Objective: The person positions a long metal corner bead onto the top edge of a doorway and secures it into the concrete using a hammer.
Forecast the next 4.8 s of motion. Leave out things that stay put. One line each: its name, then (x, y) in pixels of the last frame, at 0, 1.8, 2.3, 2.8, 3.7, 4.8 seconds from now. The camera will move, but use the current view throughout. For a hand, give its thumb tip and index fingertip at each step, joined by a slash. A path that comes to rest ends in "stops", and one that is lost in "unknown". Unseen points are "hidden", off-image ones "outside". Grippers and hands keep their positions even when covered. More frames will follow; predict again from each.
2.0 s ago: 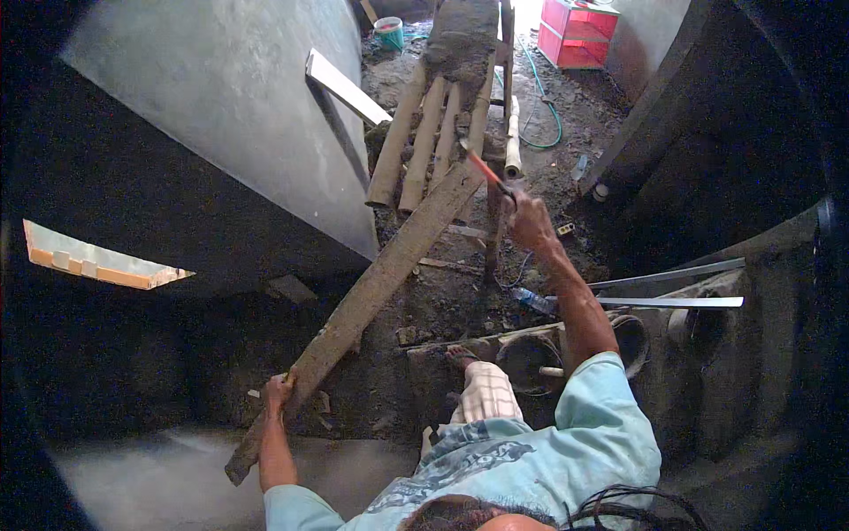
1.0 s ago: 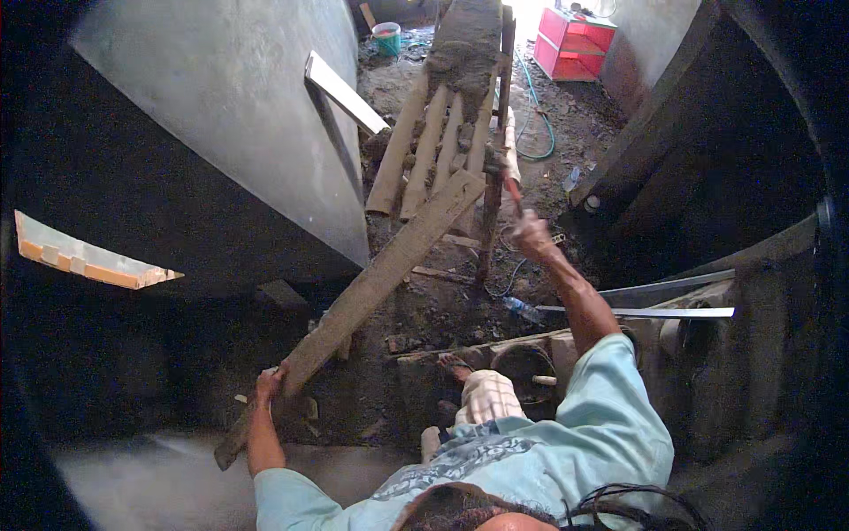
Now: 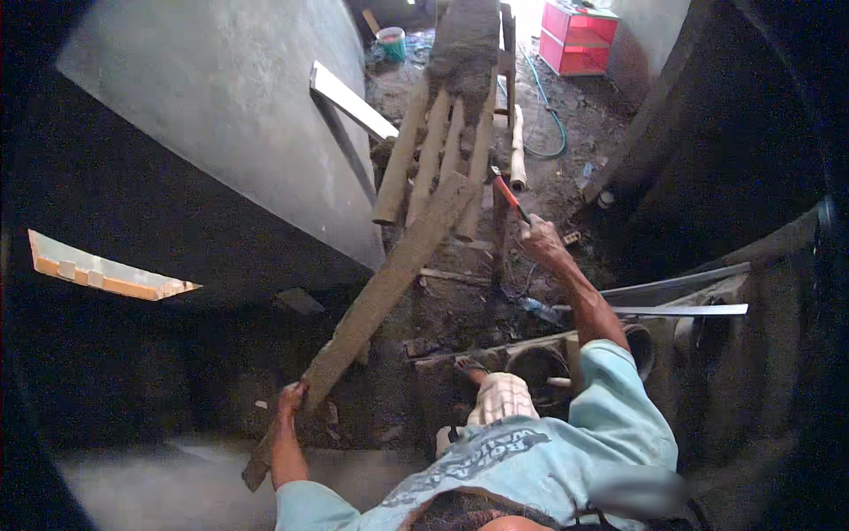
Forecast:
long wooden plank: (367, 311) (492, 371) (502, 384) (474, 317) (465, 246) (451, 56)
orange-handled hammer: (508, 196) (647, 401) (652, 433) (646, 345) stops
left hand: (307, 375)/(300, 382) (404, 421)/(395, 418) (417, 423)/(409, 425) (404, 383)/(394, 381) (448, 305)/(414, 266) (398, 3)/outside
right hand: (520, 221)/(524, 221) (628, 415)/(636, 412) (611, 425)/(622, 421) (500, 346)/(504, 332) (450, 328)/(459, 320) (539, 187)/(532, 190)

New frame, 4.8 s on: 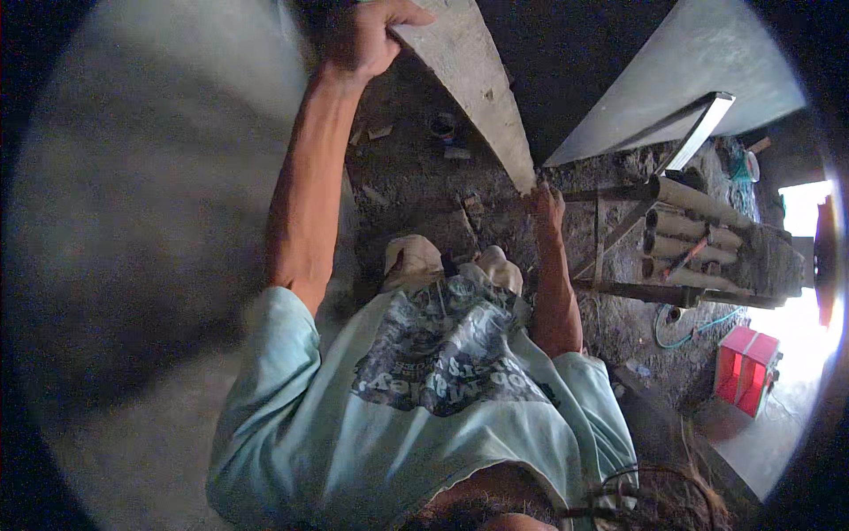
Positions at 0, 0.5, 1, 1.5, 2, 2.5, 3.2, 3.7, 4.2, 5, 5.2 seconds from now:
long wooden plank: (458, 53) (329, 90) (490, 204) (433, 239) (501, 229) (484, 215) (451, 159) (496, 102) (515, 59) (528, 33) (520, 27)
left hand: (406, 1)/outside (342, 116)/(323, 25) (500, 249)/(523, 192) (423, 256)/(459, 233) (478, 234)/(487, 236) (430, 197)/(424, 163) (302, 239)/(321, 239) (329, 163)/(338, 159) (347, 110)/(360, 107) (358, 70)/(368, 65) (355, 69)/(364, 63)
right hand: (543, 185)/(537, 188) (513, 182)/(496, 185) (554, 374)/(550, 368) (479, 389)/(488, 384) (432, 320)/(450, 307) (451, 242)/(465, 232) (469, 149)/(487, 143) (531, 90)/(543, 87) (571, 50)/(581, 50) (594, 32)/(604, 30) (588, 28)/(599, 26)

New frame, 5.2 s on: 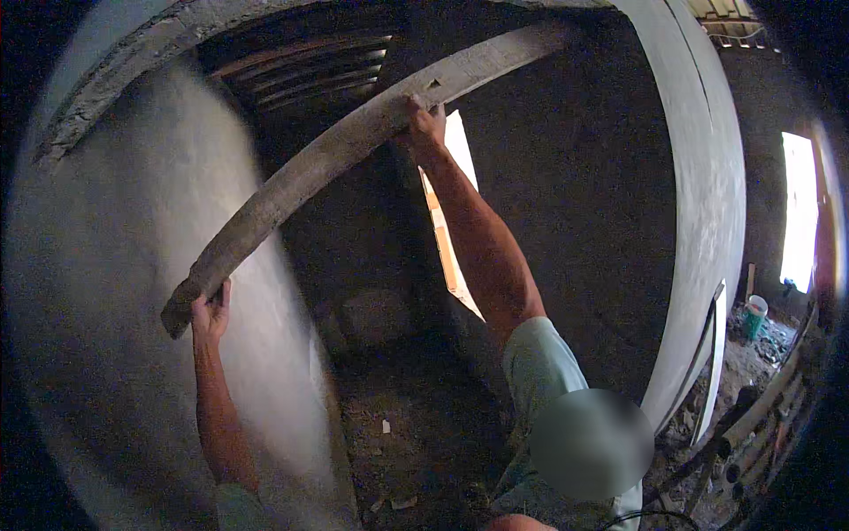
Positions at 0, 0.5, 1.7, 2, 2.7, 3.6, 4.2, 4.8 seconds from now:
long wooden plank: (348, 141) (324, 129) (270, 119) (277, 128) (276, 122) (286, 106) (328, 77) (325, 75)
left hand: (206, 285)/(211, 274) (193, 246)/(196, 237) (168, 189)/(183, 180) (165, 196)/(182, 187) (142, 223)/(129, 222) (173, 106)/(156, 88) (184, 71)/(170, 48) (177, 79)/(164, 56)
right hand: (413, 97)/(418, 90) (428, 90)/(427, 81) (379, 97)/(378, 92) (340, 127)/(342, 104) (277, 135)/(290, 111) (281, 107)/(300, 97) (303, 85)/(319, 85) (294, 85)/(316, 74)

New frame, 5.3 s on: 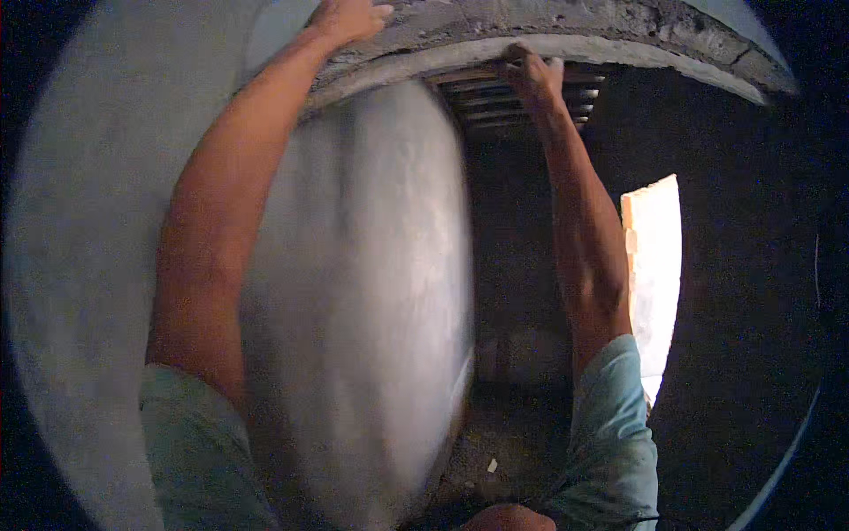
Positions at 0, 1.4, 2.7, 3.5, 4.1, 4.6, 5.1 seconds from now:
long wooden plank: (524, 46) (487, 54) (517, 54) (501, 56) (508, 47) (478, 58) (500, 56)
left hand: (375, 15)/outside (357, 48)/(333, 7) (377, 52)/(349, 1) (368, 64)/(340, 9) (360, 44)/outside (343, 65)/(323, 10) (373, 55)/outside
right hand: (509, 51)/(508, 47) (482, 52)/(493, 54) (494, 74)/(497, 59) (495, 57)/(489, 54) (493, 61)/(496, 55) (472, 84)/(476, 67) (495, 77)/(502, 64)

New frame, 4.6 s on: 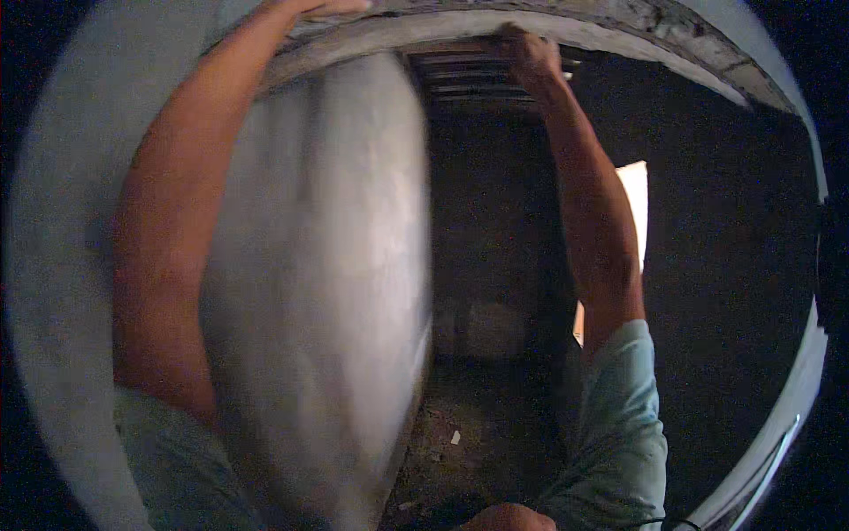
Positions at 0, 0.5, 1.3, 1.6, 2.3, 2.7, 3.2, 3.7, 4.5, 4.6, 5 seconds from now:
long wooden plank: (501, 24) (528, 25) (462, 34) hidden hidden hidden hidden hidden hidden hidden hidden
left hand: (359, 6)/outside outside outside unknown
right hand: (490, 49)/(497, 34) (518, 45)/(527, 34) (530, 114)/(546, 113) (493, 384)/(518, 378) outside outside outside unknown

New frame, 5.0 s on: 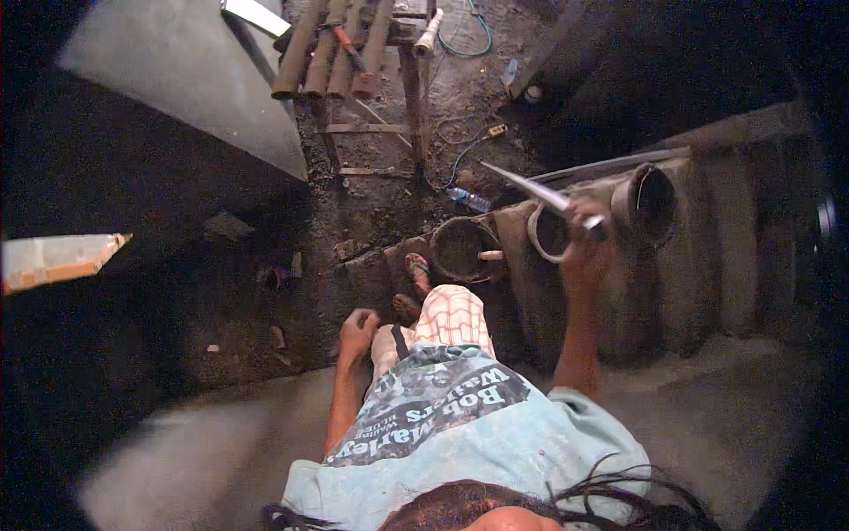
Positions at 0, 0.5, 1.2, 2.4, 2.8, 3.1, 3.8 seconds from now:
long metal corner bead: (537, 190) (440, 234) (409, 241) (401, 219) (400, 220) (407, 225) (411, 236)
left hand: (373, 314)/(374, 315) (424, 265)/(436, 276) (375, 283)/(393, 285) (334, 319)/(362, 315) (356, 338)/(365, 311) (377, 349)/(373, 301) (380, 337)/(380, 304)
right hand: (567, 217)/(571, 209) (414, 330)/(395, 322) (401, 297)/(392, 269) (401, 205)/(401, 211) (411, 206)/(401, 205) (425, 198)/(411, 204) (426, 202)/(415, 212)

